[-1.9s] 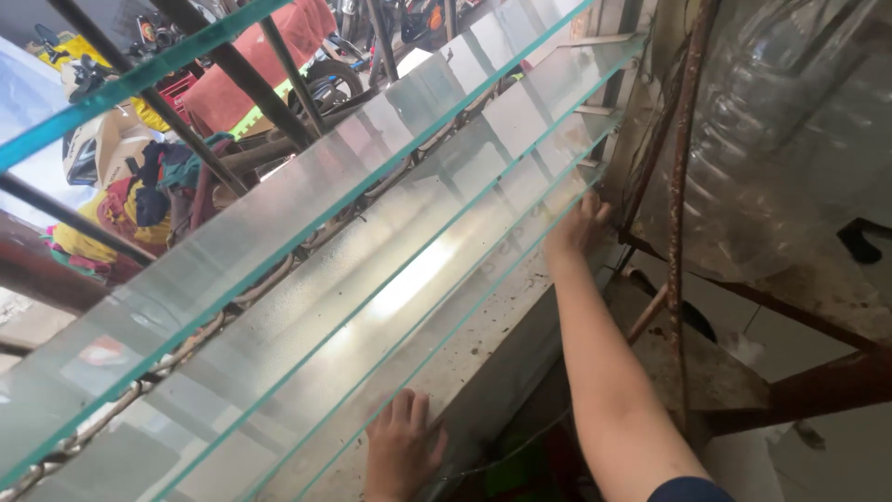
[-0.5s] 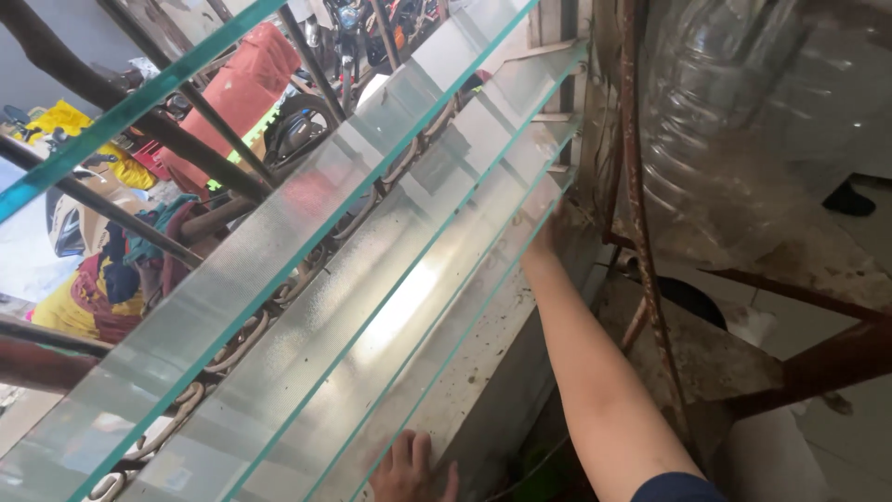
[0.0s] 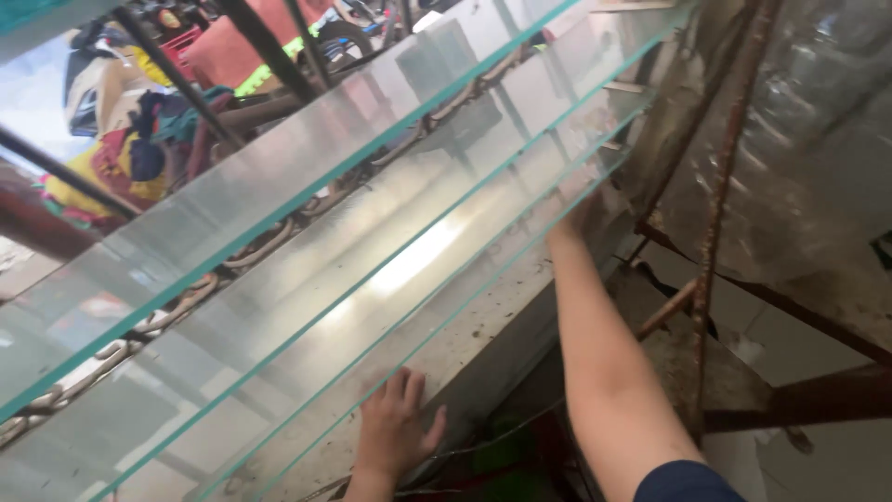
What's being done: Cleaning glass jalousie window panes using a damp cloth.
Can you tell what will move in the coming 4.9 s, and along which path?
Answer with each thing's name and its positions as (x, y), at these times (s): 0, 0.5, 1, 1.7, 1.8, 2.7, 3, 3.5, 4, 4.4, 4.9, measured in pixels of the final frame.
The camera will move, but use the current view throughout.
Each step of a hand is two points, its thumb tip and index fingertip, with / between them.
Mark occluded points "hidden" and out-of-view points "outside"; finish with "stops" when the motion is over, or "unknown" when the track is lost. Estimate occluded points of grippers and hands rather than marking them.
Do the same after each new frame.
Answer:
yellow cleaning cloth: hidden hidden hidden (566, 210) (575, 200) (539, 234) (571, 191) (507, 252) (479, 297) (463, 310) (467, 309)
left hand: (440, 406)/(418, 379) (439, 417)/(418, 387) (448, 418)/(427, 385) (437, 399)/(417, 376) (439, 398)/(419, 374) (432, 406)/(410, 380) (446, 416)/(416, 388) (437, 414)/(408, 385) (435, 410)/(407, 386) (432, 403)/(404, 381) (427, 408)/(400, 386)
right hand: (527, 177)/(540, 159) (523, 199)/(541, 170) (531, 205)/(545, 184) (571, 227)/(570, 199) (577, 211)/(582, 185) (555, 239)/(540, 219) (567, 184)/(571, 155) (520, 253)/(502, 244) (500, 292)/(477, 282) (493, 296)/(474, 285) (492, 301)/(471, 284)

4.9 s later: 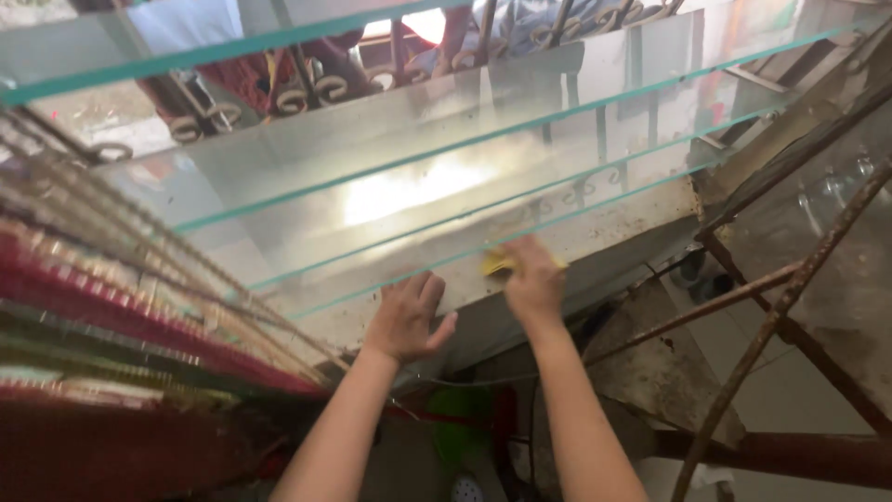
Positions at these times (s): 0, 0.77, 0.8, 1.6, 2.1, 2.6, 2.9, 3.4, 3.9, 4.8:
yellow cleaning cloth: (507, 259) (482, 264) (501, 250) (372, 314) (292, 303) (278, 303) (273, 311) (277, 350) (312, 335) (507, 275)
multicolored beaded string curtain: (132, 293) outside outside (74, 302) (56, 313) outside outside (42, 328) (10, 341) outside
left hand: (453, 320)/(437, 293) (279, 417)/(230, 387) (279, 419)/(232, 388) (277, 429)/(252, 386) (275, 458)/(264, 411) (264, 473)/(244, 419) (263, 470)/(238, 419) (264, 472)/(253, 418) (269, 475)/(249, 420) (287, 446)/(259, 399)
right hand: (533, 261)/(520, 239) (500, 272)/(488, 245) (505, 263)/(495, 240) (381, 317)/(361, 301) (315, 321)/(288, 308) (299, 320)/(271, 309) (300, 315)/(265, 300) (292, 362)/(275, 359) (327, 364)/(299, 364) (525, 293)/(504, 270)

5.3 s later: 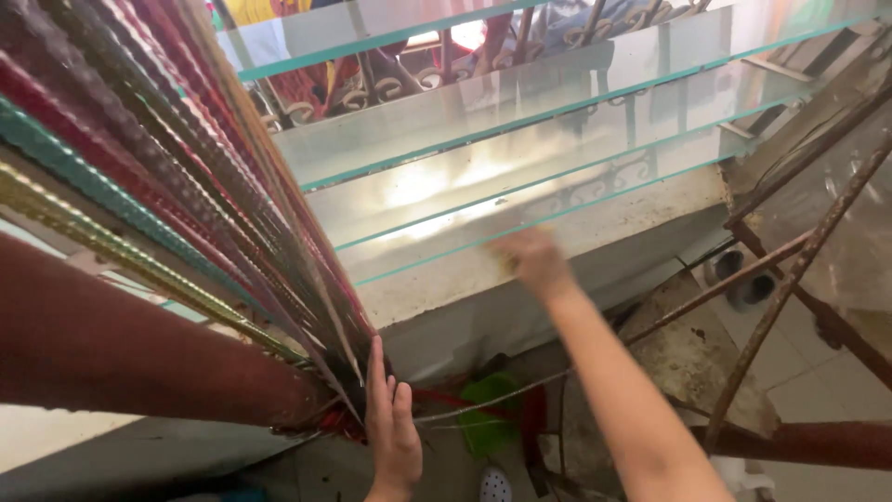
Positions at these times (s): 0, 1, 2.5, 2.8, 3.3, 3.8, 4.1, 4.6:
yellow cleaning cloth: (510, 251) (475, 258) outside outside outside outside outside outside
multicolored beaded string curtain: (188, 195) (226, 187) hidden hidden hidden hidden hidden hidden
left hand: (396, 373)/(371, 334) (399, 372)/(381, 333) outside outside outside outside outside outside
right hand: (512, 251)/(493, 242) (497, 277)/(467, 258) outside outside outside outside outside outside

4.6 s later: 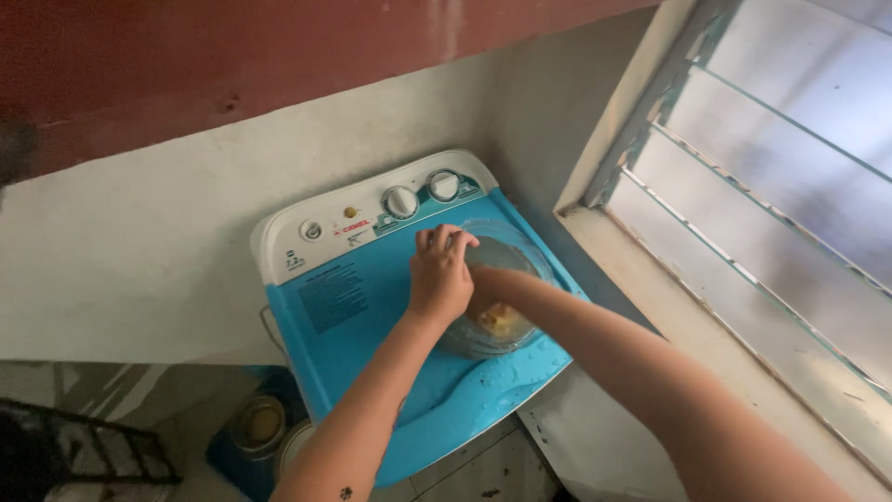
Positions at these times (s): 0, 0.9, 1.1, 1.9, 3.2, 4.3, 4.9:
yellow cleaning cloth: (496, 319) (512, 296) (514, 312) (502, 273) (504, 293) (506, 303) (501, 314)
left hand: (459, 263)/(472, 244) (457, 259)/(472, 226) (460, 260)/(475, 229) (461, 237)/(472, 219) (473, 245)/(483, 222) stops
right hand: (459, 315)/(446, 300) (498, 270)/(492, 253) (490, 312)/(482, 299) (493, 248)/(484, 238) (486, 281)/(477, 266) (476, 285)/(466, 262) (460, 299)/(445, 267)

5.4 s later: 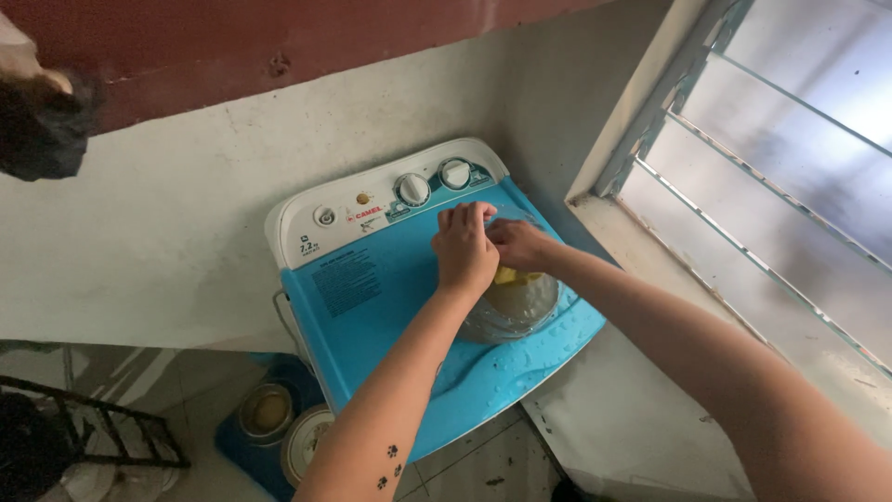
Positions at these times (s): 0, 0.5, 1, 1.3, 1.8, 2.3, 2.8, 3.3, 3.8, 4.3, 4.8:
yellow cleaning cloth: (513, 279) (507, 286) (500, 293) (505, 279) (507, 296) (512, 279) (513, 290) (508, 267) (505, 306) (515, 265) (496, 270)
left hand: (480, 234)/(489, 212) (480, 234)/(489, 210) (478, 234)/(487, 211) (477, 232)/(487, 211) (477, 232)/(488, 210) (477, 233)/(486, 210) (476, 231)/(484, 208) (473, 229)/(481, 206) (471, 232)/(481, 210) (513, 230)/(498, 211) (474, 233)/(479, 225)
right hand: (484, 256)/(483, 248) (467, 290)/(456, 276) (473, 274)/(471, 253) (482, 261)/(472, 247) (474, 281)/(467, 268) (499, 272)/(487, 251) (497, 275)/(496, 257) (511, 229)/(500, 226) (470, 274)/(466, 261) (518, 191)/(513, 197) (499, 231)/(498, 233)

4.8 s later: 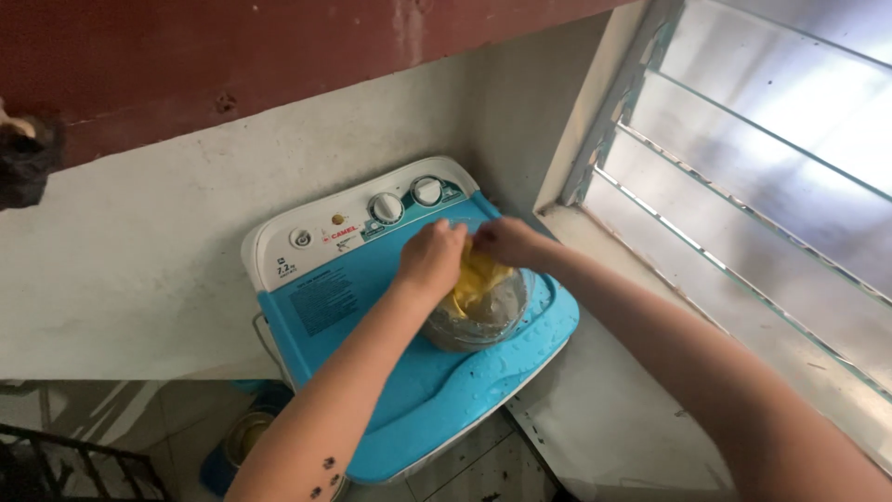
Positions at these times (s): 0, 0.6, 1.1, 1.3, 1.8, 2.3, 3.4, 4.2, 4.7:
yellow cleaning cloth: (477, 279) (457, 296) (466, 287) (456, 291) (451, 302) (462, 274) (469, 292) (467, 279) (469, 291)
left hand: (453, 244)/(458, 237) (451, 245)/(457, 240) (433, 216)/(441, 212) (432, 215)/(439, 214) (440, 223)/(443, 220) (447, 219)/(450, 211) (457, 277)/(465, 268) (480, 198)/(477, 188) (483, 258)/(483, 214)
right hand: (479, 241)/(478, 243) (468, 299)/(465, 289) (477, 238)/(480, 248) (470, 248)/(468, 256) (473, 293)/(475, 283) (483, 232)/(470, 224) (494, 279)/(492, 267) (487, 248)/(475, 245) (489, 286)/(474, 289)

